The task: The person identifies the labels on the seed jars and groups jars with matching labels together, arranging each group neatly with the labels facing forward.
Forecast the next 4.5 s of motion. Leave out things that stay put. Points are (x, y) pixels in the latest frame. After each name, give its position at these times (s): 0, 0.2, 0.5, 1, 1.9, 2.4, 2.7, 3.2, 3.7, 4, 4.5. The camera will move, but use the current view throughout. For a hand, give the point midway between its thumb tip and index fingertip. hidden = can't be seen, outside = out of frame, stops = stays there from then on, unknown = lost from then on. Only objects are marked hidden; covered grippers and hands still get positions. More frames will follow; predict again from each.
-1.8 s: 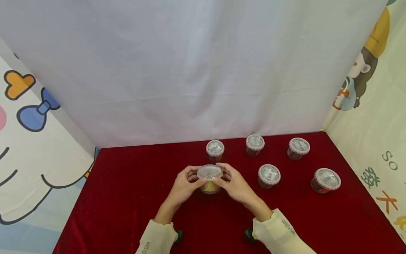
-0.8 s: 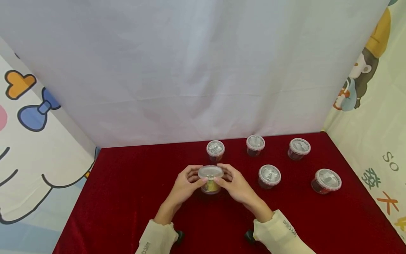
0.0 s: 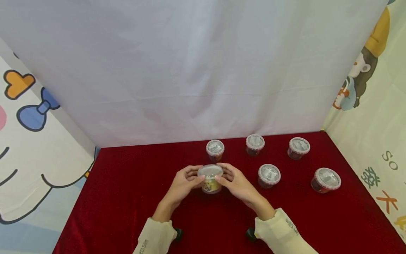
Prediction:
clear-lidded jar of light seeds with yellow label: (211, 179) (211, 180) (211, 180) (209, 180) (193, 176) (181, 175) (175, 174) (169, 174) (164, 171) (162, 171) (159, 169)
left hand: (202, 169) (202, 170) (202, 169) (201, 169) (186, 165) (174, 164) (168, 164) (162, 164) (158, 162) (156, 161) (154, 161)
right hand: (213, 168) (213, 168) (213, 168) (212, 168) (197, 164) (185, 163) (179, 163) (173, 163) (168, 161) (166, 160) (163, 160)

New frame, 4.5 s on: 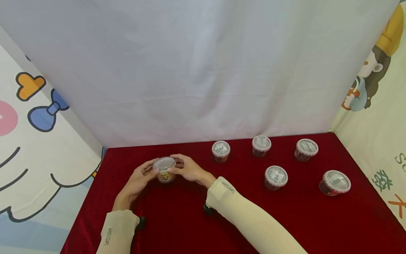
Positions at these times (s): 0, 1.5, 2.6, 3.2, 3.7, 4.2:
left hand: (159, 162) (154, 161) (157, 151) (179, 150) unknown
right hand: (169, 160) (164, 160) (181, 151) (199, 144) (210, 142) (219, 142)

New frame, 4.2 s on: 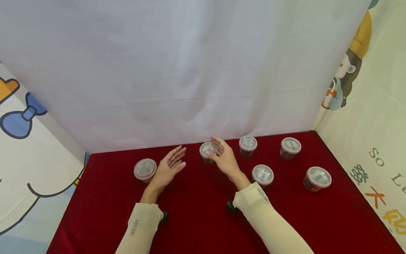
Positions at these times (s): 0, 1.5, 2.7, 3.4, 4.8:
clear-lidded jar of dark seeds with yellow label: (208, 152) (209, 152) (207, 155) (201, 161) (202, 165)
left hand: (183, 152) (201, 149) (198, 151) (194, 154) (196, 158)
right hand: (207, 143) (210, 148) (207, 150) (203, 153) (202, 156)

